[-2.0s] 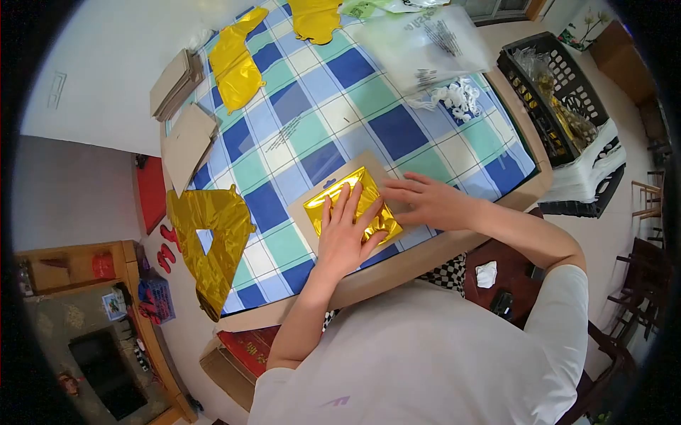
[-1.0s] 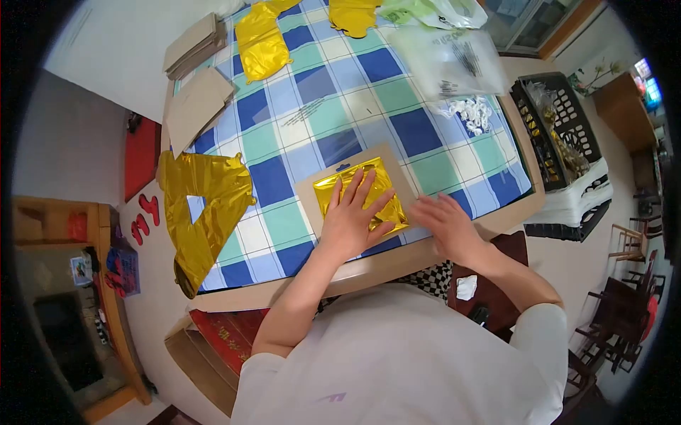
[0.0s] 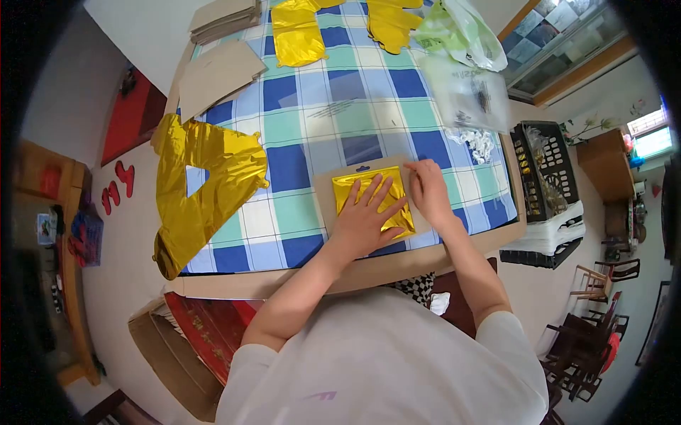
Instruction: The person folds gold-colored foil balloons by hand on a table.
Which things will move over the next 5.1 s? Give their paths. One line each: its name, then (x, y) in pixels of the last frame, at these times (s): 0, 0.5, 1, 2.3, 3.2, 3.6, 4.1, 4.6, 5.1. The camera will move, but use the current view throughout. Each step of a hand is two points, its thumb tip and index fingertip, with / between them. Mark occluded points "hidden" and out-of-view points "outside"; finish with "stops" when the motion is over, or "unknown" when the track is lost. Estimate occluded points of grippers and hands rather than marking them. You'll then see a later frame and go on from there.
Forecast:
folded gold foil balloon: (372, 204) (372, 204) (372, 204) (372, 204) (392, 205) (424, 189) (378, 205) (375, 213) (375, 213)
brown cardboard backing card: (370, 202) (370, 202) (370, 202) (370, 202) (387, 201) (422, 186) (377, 202) (375, 208) (375, 208)
clear plastic bag with printed warning: (334, 117) (334, 117) (334, 117) (334, 117) (334, 117) (334, 117) (358, 138) stops
right hand: (414, 177)/(406, 168) (404, 172)/(396, 166) (406, 175)/(398, 165) (402, 166)/(413, 161) (411, 180)/(411, 171) (450, 174)/(450, 164) (404, 179)/(408, 169) (416, 185)/(419, 173) (416, 168)/(416, 166)

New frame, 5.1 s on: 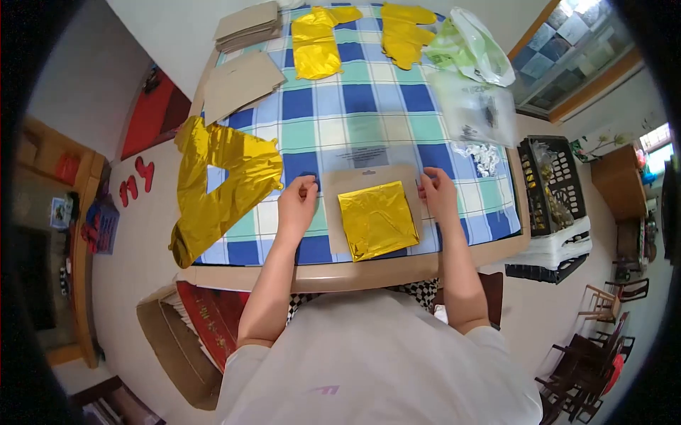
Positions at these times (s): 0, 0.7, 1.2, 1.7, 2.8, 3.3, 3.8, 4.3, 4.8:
folded gold foil balloon: (378, 219) (368, 254) (365, 264) (361, 198) (362, 190) stops
brown cardboard backing card: (375, 212) (363, 241) (362, 258) (358, 194) (360, 187) stops
clear plastic bag with printed warning: (367, 152) (357, 187) (361, 251) (358, 196) (361, 188) stops
thin clear straw: hidden hidden hidden hidden hidden hidden (504, 192) (502, 200) (420, 218)
left hand: (315, 188)/(314, 180) (308, 216)/(312, 218) (319, 274)/(323, 281) (328, 229)/(322, 215) (382, 260)/(382, 238) (379, 245)/(383, 229) (386, 205)/(384, 181) (387, 207)/(388, 186) unknown
right hand: (420, 178)/(421, 176) (406, 208)/(403, 211) (412, 263)/(410, 264) (410, 215)/(411, 202) (373, 211)/(370, 203) (503, 193)/(505, 193) (498, 210)/(503, 210) (496, 218)/(504, 211) (424, 242)/(426, 239)

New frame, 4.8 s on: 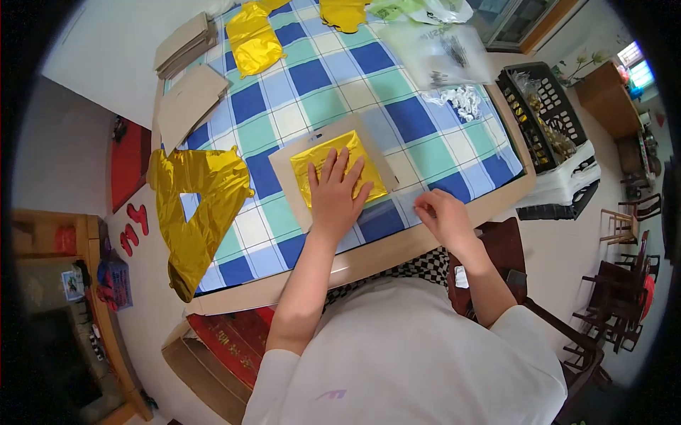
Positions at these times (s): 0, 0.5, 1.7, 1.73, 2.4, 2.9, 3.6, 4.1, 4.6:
thin clear straw: (408, 185) (400, 191) (380, 179) (380, 179) (384, 172) (376, 162) (375, 152) (383, 160) hidden
right hand: (419, 210)/(421, 206) (412, 205)/(415, 200) (395, 191)/(393, 186) (395, 191)/(393, 186) (395, 189)/(394, 180) (394, 181)/(391, 169) (371, 164)/(386, 159) (380, 155)/(386, 158) (392, 171)/(391, 159)

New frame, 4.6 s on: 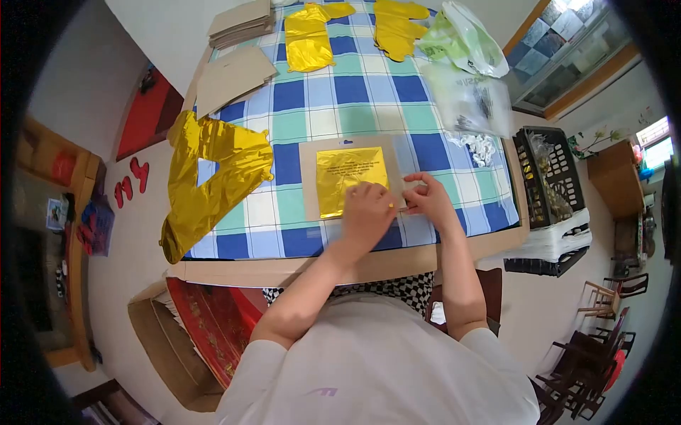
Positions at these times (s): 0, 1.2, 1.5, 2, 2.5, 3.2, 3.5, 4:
thin adhesive backing strip: hidden hidden hidden (358, 221) (128, 157) hidden hidden hidden
left hand: (393, 209)/(394, 199) (397, 219)/(399, 209) (402, 215)/(401, 209) (332, 221)/(331, 226) (137, 202)/(131, 200) (326, 245)/(322, 218) (316, 224)/(313, 220) (316, 217)/(314, 213)
right hand: (404, 193)/(406, 182) (401, 193)/(404, 189) (401, 192)/(404, 189) (402, 193)/(405, 190) (408, 194)/(407, 186) (404, 223)/(400, 210) (404, 219)/(402, 209) (397, 197)/(400, 193)

